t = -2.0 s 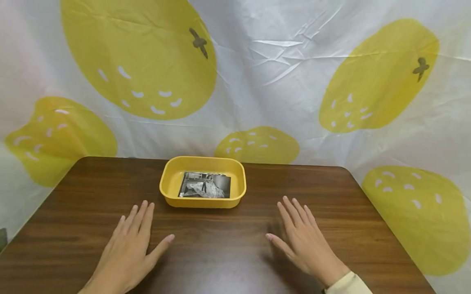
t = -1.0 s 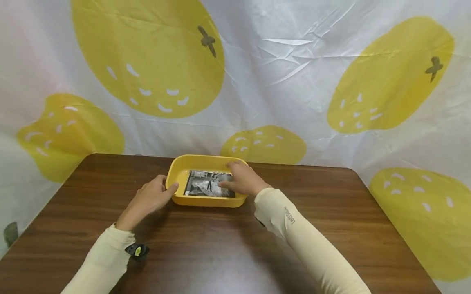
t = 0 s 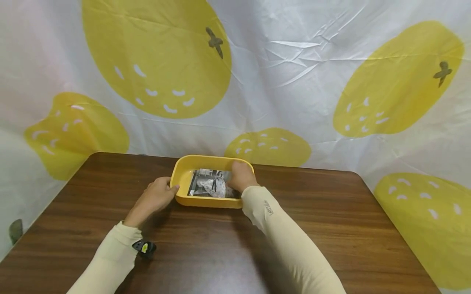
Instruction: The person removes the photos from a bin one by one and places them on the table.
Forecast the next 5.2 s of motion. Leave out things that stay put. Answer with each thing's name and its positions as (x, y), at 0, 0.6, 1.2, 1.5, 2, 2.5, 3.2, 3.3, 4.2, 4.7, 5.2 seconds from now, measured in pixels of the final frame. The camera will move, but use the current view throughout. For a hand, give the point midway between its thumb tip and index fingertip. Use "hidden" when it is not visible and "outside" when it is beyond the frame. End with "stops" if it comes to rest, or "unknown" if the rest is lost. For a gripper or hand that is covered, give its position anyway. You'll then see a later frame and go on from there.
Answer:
black-and-white photo of a woman in a wide gown: (214, 184) (218, 176) (235, 178) (234, 201) (227, 234) (224, 240) stops
black-and-white photo of a woman beside a reclining person: hidden hidden (212, 184) (212, 184) (212, 184) (212, 184) (212, 184) (212, 184) (213, 184) (214, 184) (222, 178)
right hand: (233, 176) (239, 163) (254, 166) (255, 184) (248, 215) (245, 219) (245, 197) (242, 189) (228, 184) (234, 172) (246, 165)

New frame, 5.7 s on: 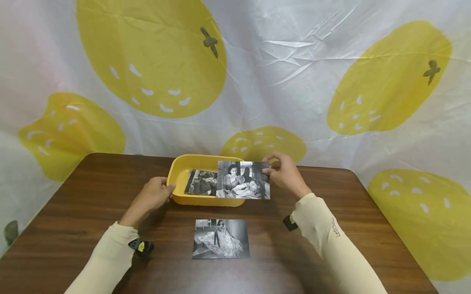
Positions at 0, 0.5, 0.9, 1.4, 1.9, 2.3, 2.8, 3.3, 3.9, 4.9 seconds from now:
black-and-white photo of a woman beside a reclining person: (244, 180) (275, 207) (285, 232) (282, 239) (282, 239) (274, 240) stops
right hand: (264, 166) (292, 192) (300, 213) (297, 220) (297, 220) (294, 214) (267, 187) (236, 174) (225, 184) (233, 169)

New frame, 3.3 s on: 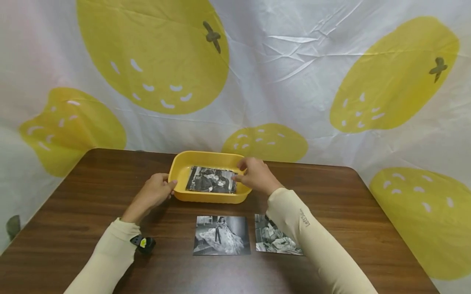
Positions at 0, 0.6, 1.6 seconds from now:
right hand: (237, 172) (227, 181) (235, 166)

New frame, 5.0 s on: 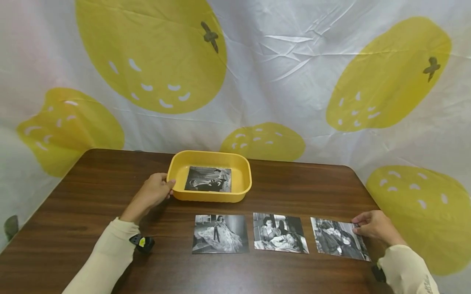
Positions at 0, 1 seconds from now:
right hand: (350, 223) (295, 167)

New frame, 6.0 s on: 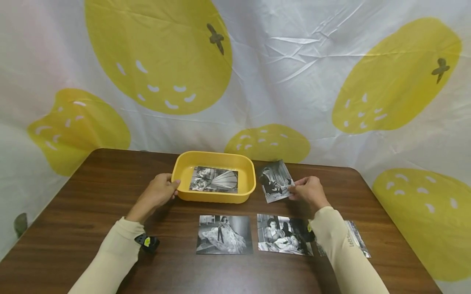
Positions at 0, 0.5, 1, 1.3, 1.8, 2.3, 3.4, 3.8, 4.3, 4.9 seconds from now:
black-and-white photo of a long flared dress: (214, 180) (214, 180) (214, 180) (214, 180) (214, 180) (214, 180) (213, 179) (214, 178) (217, 174) (230, 164)
right hand: (290, 185) (289, 196) (289, 198) (287, 183) (254, 159) (226, 172) (227, 175) (228, 175) (238, 165) (250, 159)

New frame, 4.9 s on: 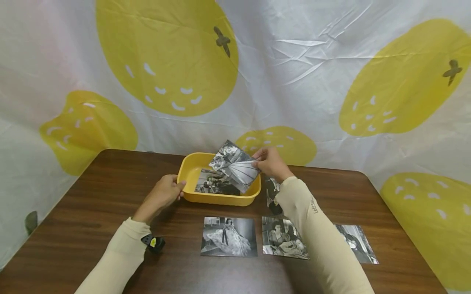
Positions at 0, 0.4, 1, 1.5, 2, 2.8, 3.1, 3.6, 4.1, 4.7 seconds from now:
black-and-white photo of a long flared dress: (235, 166) (274, 163) (312, 182) (318, 195) stops
right hand: (255, 161) (293, 163) (327, 185) (331, 202) (331, 205) (311, 180) (283, 165) (241, 171) (231, 181) (235, 176)

